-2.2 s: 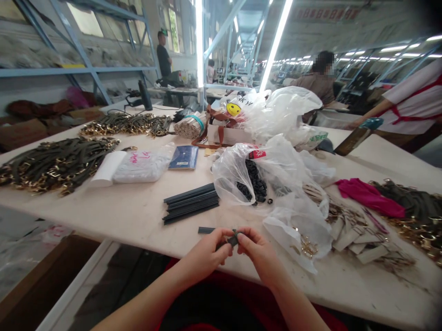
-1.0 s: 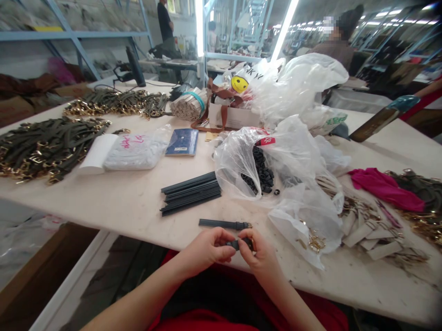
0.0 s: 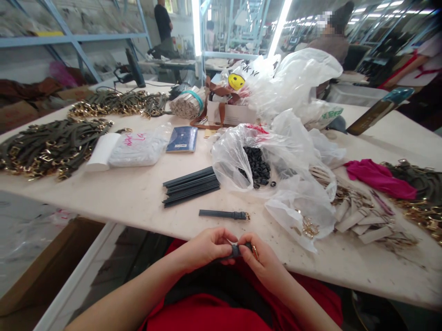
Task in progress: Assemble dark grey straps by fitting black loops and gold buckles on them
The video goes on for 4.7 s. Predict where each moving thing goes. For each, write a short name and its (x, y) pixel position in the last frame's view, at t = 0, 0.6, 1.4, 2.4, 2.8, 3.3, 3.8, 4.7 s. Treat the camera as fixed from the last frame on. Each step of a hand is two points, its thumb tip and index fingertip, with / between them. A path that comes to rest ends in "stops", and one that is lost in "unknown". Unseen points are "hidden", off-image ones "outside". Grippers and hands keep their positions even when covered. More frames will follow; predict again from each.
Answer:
dark grey strap with gold buckle: (234, 249) (235, 255) (235, 253) (232, 252) (233, 252) (235, 258) (239, 254) (220, 212)
left hand: (236, 252)/(237, 243) (237, 255)/(237, 247) (235, 260)/(232, 273) (233, 261)/(233, 270) (235, 260)/(237, 262) (234, 265)/(239, 272) (235, 263)/(243, 271) (206, 196)/(208, 197)
right hand: (241, 246)/(238, 249) (243, 252)/(239, 254) (242, 252)/(240, 257) (241, 248)/(237, 246) (242, 252)/(238, 247) (241, 254)/(235, 250) (243, 256)/(236, 253) (238, 203)/(236, 204)

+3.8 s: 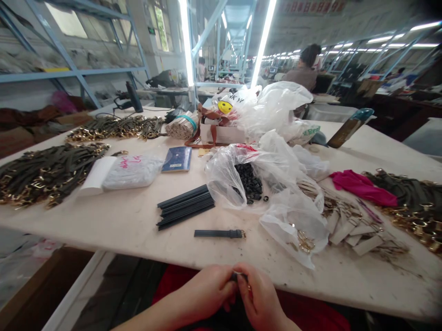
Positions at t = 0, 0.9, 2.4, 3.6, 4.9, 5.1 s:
dark grey strap with gold buckle: (233, 277) (216, 234) stops
dark grey strap: hidden hidden (232, 269) (217, 266) (224, 256) (229, 256)
small black loop: hidden hidden hidden (249, 227) (240, 249) (237, 253)
left hand: (232, 288)/(242, 297) (202, 216)/(203, 216) (226, 239)/(224, 242) (235, 244)/(231, 239) (229, 256)/(228, 262) (234, 258)/(234, 263)
right hand: (241, 280)/(232, 276) (233, 221)/(231, 222) (226, 253)/(227, 271) (252, 220)/(245, 230) (237, 254)/(239, 246) (238, 257)/(237, 251)

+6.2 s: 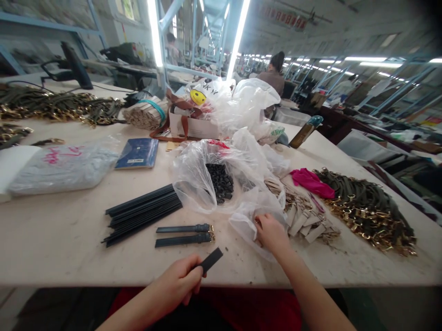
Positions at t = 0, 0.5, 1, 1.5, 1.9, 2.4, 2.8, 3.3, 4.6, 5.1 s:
dark grey strap: (200, 268) (199, 262) (187, 259) (185, 261) (196, 264) (190, 278) (198, 270) (202, 274) (190, 244) (194, 268)
gold buckle: hidden (227, 253) (202, 253) (200, 260) (207, 258) (203, 269) (197, 275) (196, 274) hidden hidden
small black loop: hidden hidden hidden hidden hidden hidden hidden hidden (211, 224) (203, 261)
left hand: (204, 268)/(203, 279) (212, 266)/(211, 269) (200, 260)/(199, 262) (197, 266)/(198, 268) (197, 268)/(204, 272) (198, 280)/(200, 294) (199, 280)/(196, 282) (199, 285)/(191, 288) (194, 239)/(196, 243) (196, 270)/(193, 280)
right hand: (257, 223)/(255, 223) (230, 250)/(227, 249) (204, 258)/(200, 262) (202, 264)/(204, 256) (209, 259)/(211, 254) (206, 263)/(208, 265) (207, 265)/(203, 277) (203, 279)/(205, 280) (213, 220)/(215, 227) (201, 259)/(203, 256)

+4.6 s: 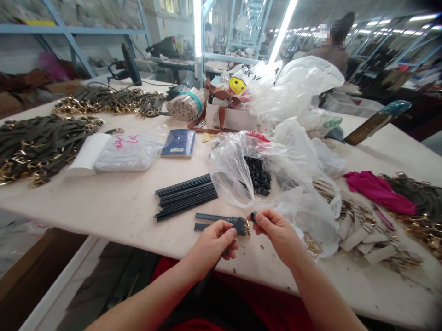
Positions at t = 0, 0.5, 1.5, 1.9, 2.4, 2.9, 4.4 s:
dark grey strap: (231, 233) (239, 265) (236, 257) (232, 264) (233, 272) (237, 278) (242, 292)
gold buckle: hidden hidden (236, 251) (240, 261) (256, 256) (256, 266) (257, 280)
small black loop: (253, 217) (246, 252) (246, 247) (243, 266) (243, 261) (242, 270) hidden
left hand: (236, 229)/(237, 233) (240, 259)/(236, 267) (234, 256)/(238, 246) (239, 261)/(236, 244) (236, 271)/(244, 260) (239, 286)/(250, 280) (239, 291)/(233, 312)
right hand: (256, 214)/(256, 221) (246, 250)/(245, 247) (253, 245)/(241, 250) (242, 260)/(236, 256) (249, 254)/(255, 254) (248, 261)/(245, 262) (248, 281)/(244, 283)

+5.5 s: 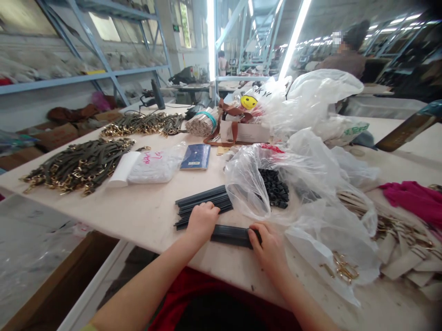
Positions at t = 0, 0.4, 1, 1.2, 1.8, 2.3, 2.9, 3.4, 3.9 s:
dark grey strap: hidden hidden (234, 280) (236, 273) (239, 275) (252, 261) (241, 289) (246, 263) (259, 266)
gold buckle: (266, 254) (263, 242) (265, 245) stops
small black loop: hidden hidden hidden hidden (283, 208) (277, 242) (269, 244) (264, 255) (264, 265)
left hand: (221, 217)/(220, 216) (211, 214)/(213, 217) (250, 264)/(252, 267) (250, 251)/(251, 248) (253, 253)/(251, 249) (257, 258)/(264, 262) (255, 270)/(265, 261) (252, 262)/(250, 274) (264, 272)/(265, 269)
right hand: (252, 231)/(250, 230) (262, 239)/(260, 235) (277, 228)/(274, 241) (281, 207)/(279, 206) (283, 212)/(283, 208) (277, 247)/(276, 245) (274, 245)/(273, 245) (268, 254)/(266, 247) (272, 264)/(270, 260)

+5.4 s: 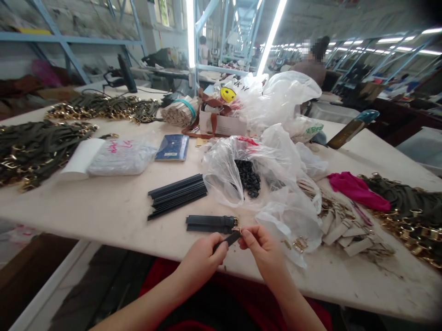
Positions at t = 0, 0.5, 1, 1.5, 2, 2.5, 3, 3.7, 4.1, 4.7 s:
dark grey strap: (226, 242) (222, 248) (225, 248) (224, 250) (224, 252) (224, 253) (228, 250) (228, 253) (228, 258) (226, 244)
gold buckle: (240, 233) (228, 245) (231, 245) (229, 248) (226, 253) (227, 251) (228, 251) (227, 255) (227, 259) (222, 242)
left hand: (227, 243)/(224, 257) (228, 249)/(229, 262) (228, 251)/(228, 258) (228, 256)/(227, 259) (230, 257)/(227, 255) (231, 261)/(229, 258) (231, 251)/(225, 258) (231, 255)/(226, 265) (229, 260)/(226, 271) (231, 250)/(230, 235)
right hand: (244, 232)/(241, 235) (233, 245)/(229, 245) (236, 242)/(235, 238) (233, 246)/(232, 243) (231, 250)/(230, 251) (231, 250)/(234, 250) (237, 243)/(233, 252) (229, 255)/(231, 255) (232, 261)/(233, 265) (236, 246)/(231, 252)

